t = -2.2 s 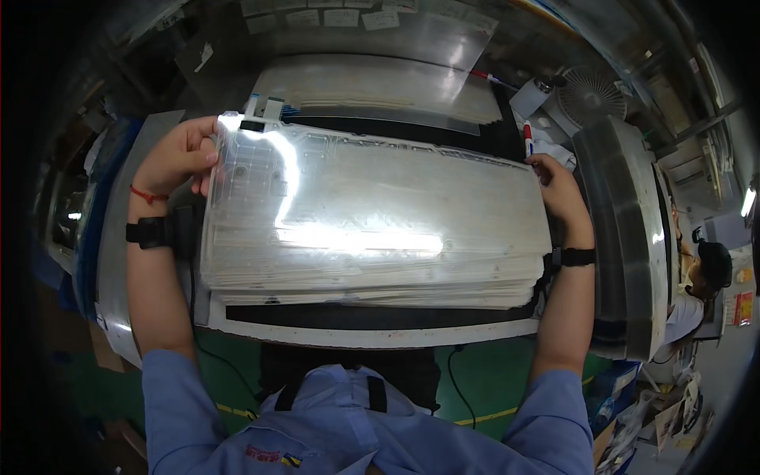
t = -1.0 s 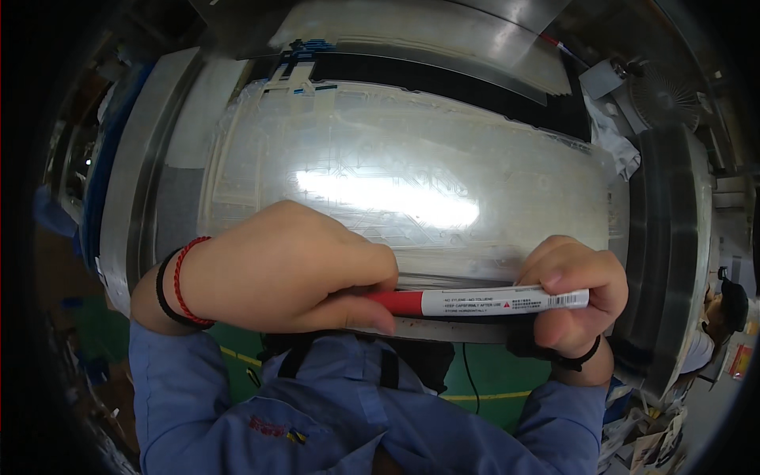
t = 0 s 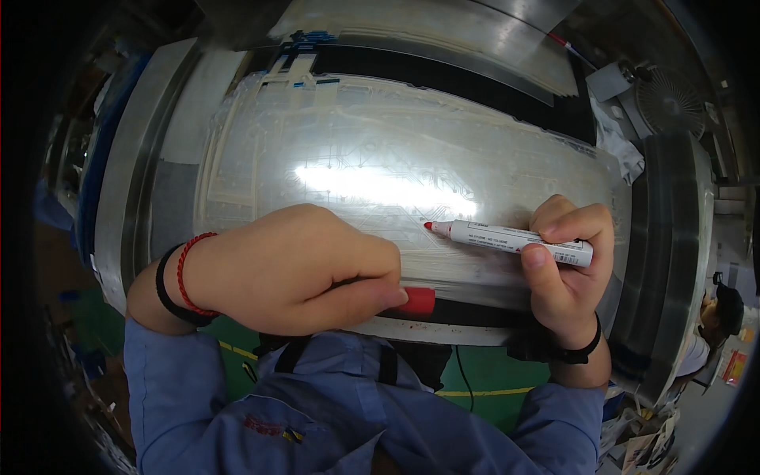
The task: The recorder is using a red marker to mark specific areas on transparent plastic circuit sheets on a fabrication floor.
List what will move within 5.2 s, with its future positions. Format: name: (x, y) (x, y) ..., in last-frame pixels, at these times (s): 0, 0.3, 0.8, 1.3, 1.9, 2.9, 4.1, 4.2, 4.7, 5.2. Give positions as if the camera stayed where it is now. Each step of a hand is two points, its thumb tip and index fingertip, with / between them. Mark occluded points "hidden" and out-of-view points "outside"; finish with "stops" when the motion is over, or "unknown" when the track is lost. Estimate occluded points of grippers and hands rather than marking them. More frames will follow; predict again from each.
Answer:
red marker with white barrel: (511, 241) (538, 269) (490, 303) (636, 130) (598, 125) stops
red marker cap: (414, 300) (415, 263) (412, 290) (625, 108) (595, 110) stops
transparent circuit sheet: (410, 180) (410, 180) (410, 180) (440, 167) (471, 150) (714, 78) hidden hidden hidden hidden
transparent circuit sheet: hidden hidden hidden hidden hidden (467, 156) (430, 153) (424, 149) (457, 82) (449, 60)
left hand: (381, 299)/(360, 303) (387, 267)/(362, 281) (393, 295)/(381, 289) (262, 178)/(269, 94) (274, 185)/(282, 87) unknown
right hand: (519, 254)/(552, 236) (575, 291)/(597, 249) (498, 352)/(516, 318) (641, 162)/(639, 149) (641, 156)/(645, 135) (690, 183)/(666, 140) (592, 170)/(598, 148) (599, 166)/(607, 145) (614, 158)/(622, 138) (637, 153)/(626, 148)

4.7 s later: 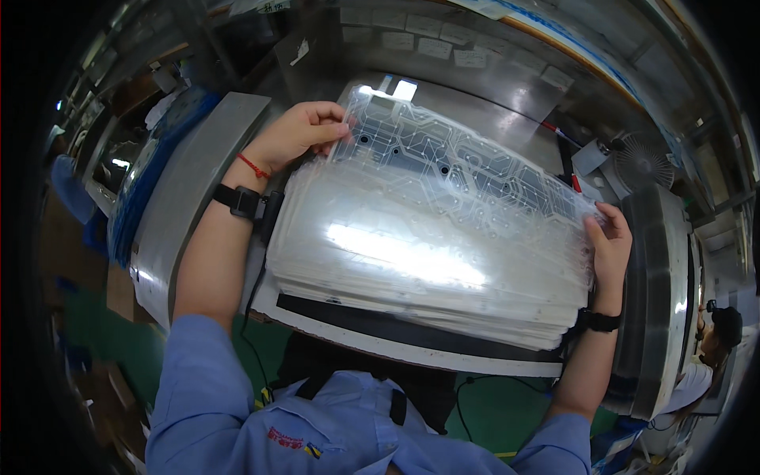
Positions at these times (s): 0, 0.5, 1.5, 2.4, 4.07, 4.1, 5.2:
transparent circuit sheet: (469, 172) (464, 155) (476, 150) (467, 157) (450, 122) (450, 122) hidden
transparent circuit sheet: hidden (430, 235) (430, 235) (430, 235) (430, 235) (430, 235) (466, 147)
left hand: (346, 125)/(352, 128) (333, 103)/(343, 109) (316, 97)/(331, 105) (335, 110)/(348, 114) (329, 104)/(344, 108) (329, 104)/(345, 108) (330, 104)/(340, 103)
right hand: (588, 220)/(595, 203) (609, 212)/(600, 210) (613, 212)/(602, 211) (602, 215)/(611, 195) (565, 244)/(563, 226) (566, 243)/(566, 225) (609, 207)/(597, 198)

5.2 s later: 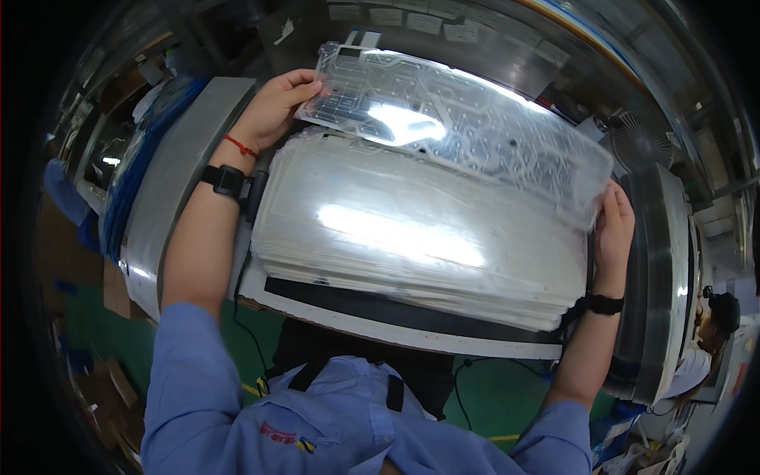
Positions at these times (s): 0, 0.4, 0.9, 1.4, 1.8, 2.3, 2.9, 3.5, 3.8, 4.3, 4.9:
transparent circuit sheet: (461, 122) (473, 104) (467, 135) (443, 94) (443, 94) (443, 94) hidden hidden hidden hidden hidden
transparent circuit sheet: (422, 216) (422, 216) (422, 216) (422, 216) (424, 212) (445, 183) (448, 169) (458, 131) (463, 119) (464, 134) (447, 98)
left hand: (319, 81)/(329, 80) (304, 73)/(320, 79) (324, 89)/(333, 88) (310, 70)/(323, 71) (312, 75)/(326, 76) (330, 95)/(340, 86) (317, 82)/(336, 97) (318, 81)/(330, 84) (306, 71)/(321, 76) (324, 83)/(336, 79) (311, 75)/(324, 74)
right hand: (609, 186)/(597, 177) (613, 192)/(604, 188) (601, 193)/(610, 169) (591, 196)/(589, 178) (574, 211)/(572, 204) (584, 203)/(582, 194) (596, 198)/(596, 189) (610, 190)/(600, 188) (617, 193)/(606, 192) (603, 194)/(608, 174) (602, 190)/(600, 173)

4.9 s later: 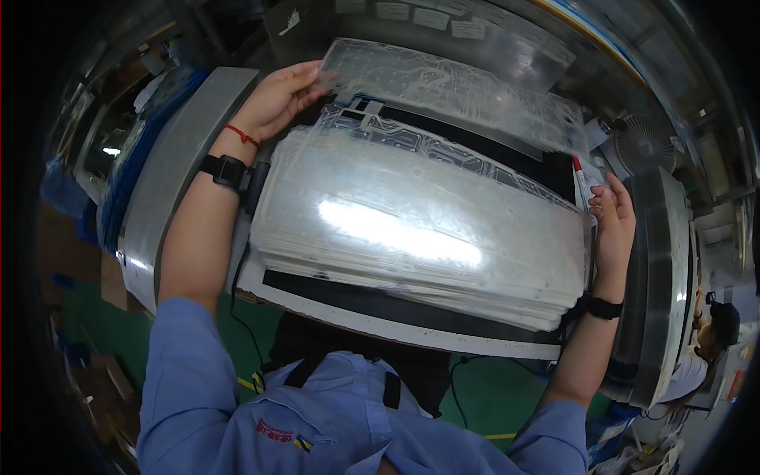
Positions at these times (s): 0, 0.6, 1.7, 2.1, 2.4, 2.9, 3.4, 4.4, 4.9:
transparent circuit sheet: (430, 196) (451, 162) (467, 113) (479, 105) (468, 132) (467, 132) (450, 93) hidden hidden
transparent circuit sheet: hidden hidden (424, 214) (424, 214) (424, 214) (424, 214) (424, 214) (462, 156) (464, 126)
left hand: (314, 66)/(328, 66) (333, 88)/(347, 93) (325, 70)/(336, 75) (311, 61)/(329, 69) (322, 65)/(339, 64) (326, 78)/(337, 79) (309, 60)/(323, 59) (333, 89)/(343, 96) (323, 71)/(336, 78)
right hand: (605, 191)/(603, 174) (594, 198)/(592, 192) (613, 192)/(603, 190) (617, 195)/(605, 193) (615, 195)/(612, 182) (608, 193)/(610, 177) (580, 203)/(575, 185) (608, 190)/(601, 185) (610, 191)/(600, 190)

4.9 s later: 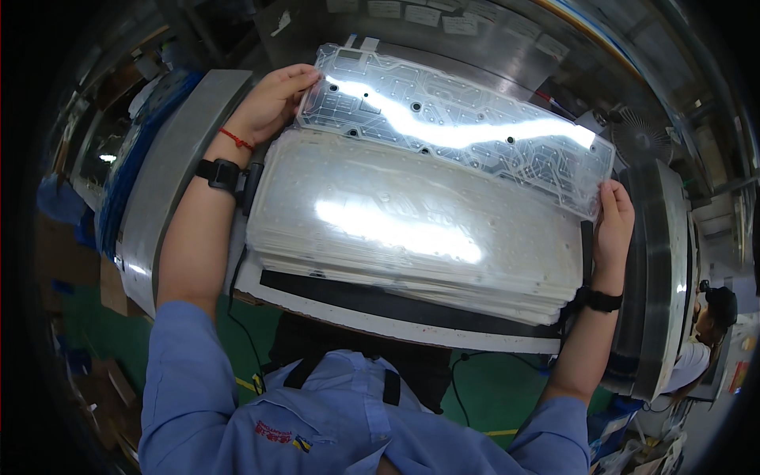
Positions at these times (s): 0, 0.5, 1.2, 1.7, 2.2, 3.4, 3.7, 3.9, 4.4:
transparent circuit sheet: (457, 122) (459, 144) (457, 116) (442, 85) (442, 85) hidden hidden hidden hidden
transparent circuit sheet: (418, 211) (418, 211) (418, 211) (418, 211) (428, 201) (471, 93) (456, 127) (458, 124) (442, 85)
left hand: (315, 72)/(328, 77) (303, 57)/(322, 61) (311, 73)/(323, 71) (303, 65)/(318, 66) (306, 65)/(325, 70) (303, 61)/(318, 68) (321, 67)/(332, 60) (320, 80)/(329, 82) (302, 61)/(315, 63)
right hand: (606, 183)/(596, 183) (618, 187)/(608, 179) (604, 186)/(609, 164) (561, 210)/(557, 197) (581, 196)/(580, 191) (614, 183)/(604, 181) (602, 186)/(603, 170) (602, 186)/(606, 168) (577, 195)/(573, 180)

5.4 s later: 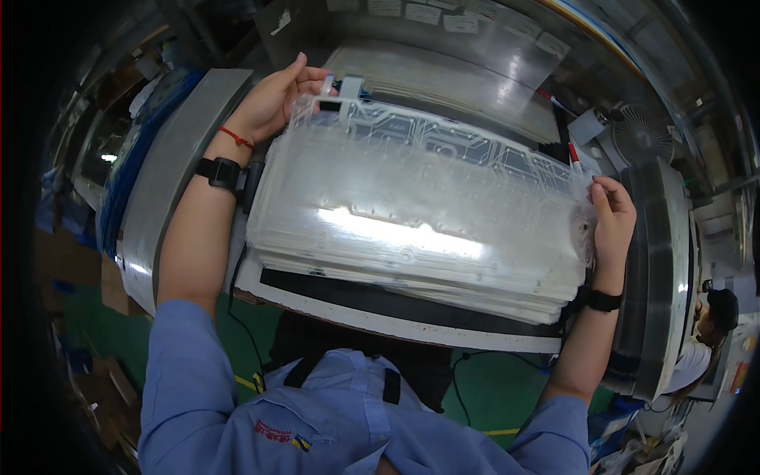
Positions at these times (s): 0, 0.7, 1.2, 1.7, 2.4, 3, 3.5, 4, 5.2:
transparent circuit sheet: (439, 172) (459, 126) (469, 94) (460, 116) (443, 83) (443, 83) hidden hidden hidden
transparent circuit sheet: hidden hidden (420, 207) (420, 207) (420, 207) (436, 190) (454, 128) (466, 98) (444, 83)
left hand: (307, 60)/(333, 75) (318, 73)/(328, 75) (300, 60)/(317, 64) (320, 75)/(330, 70) (304, 61)/(319, 60) (310, 62)/(330, 72) (321, 76)/(330, 78) (303, 63)/(319, 67) (306, 60)/(319, 62)
right hand: (595, 188)/(593, 180) (610, 182)/(602, 176) (619, 187)/(609, 184) (600, 187)/(611, 162) (574, 198)/(571, 181) (595, 188)/(591, 185) (609, 181)/(600, 179) (613, 183)/(603, 183) (599, 183)/(592, 170)

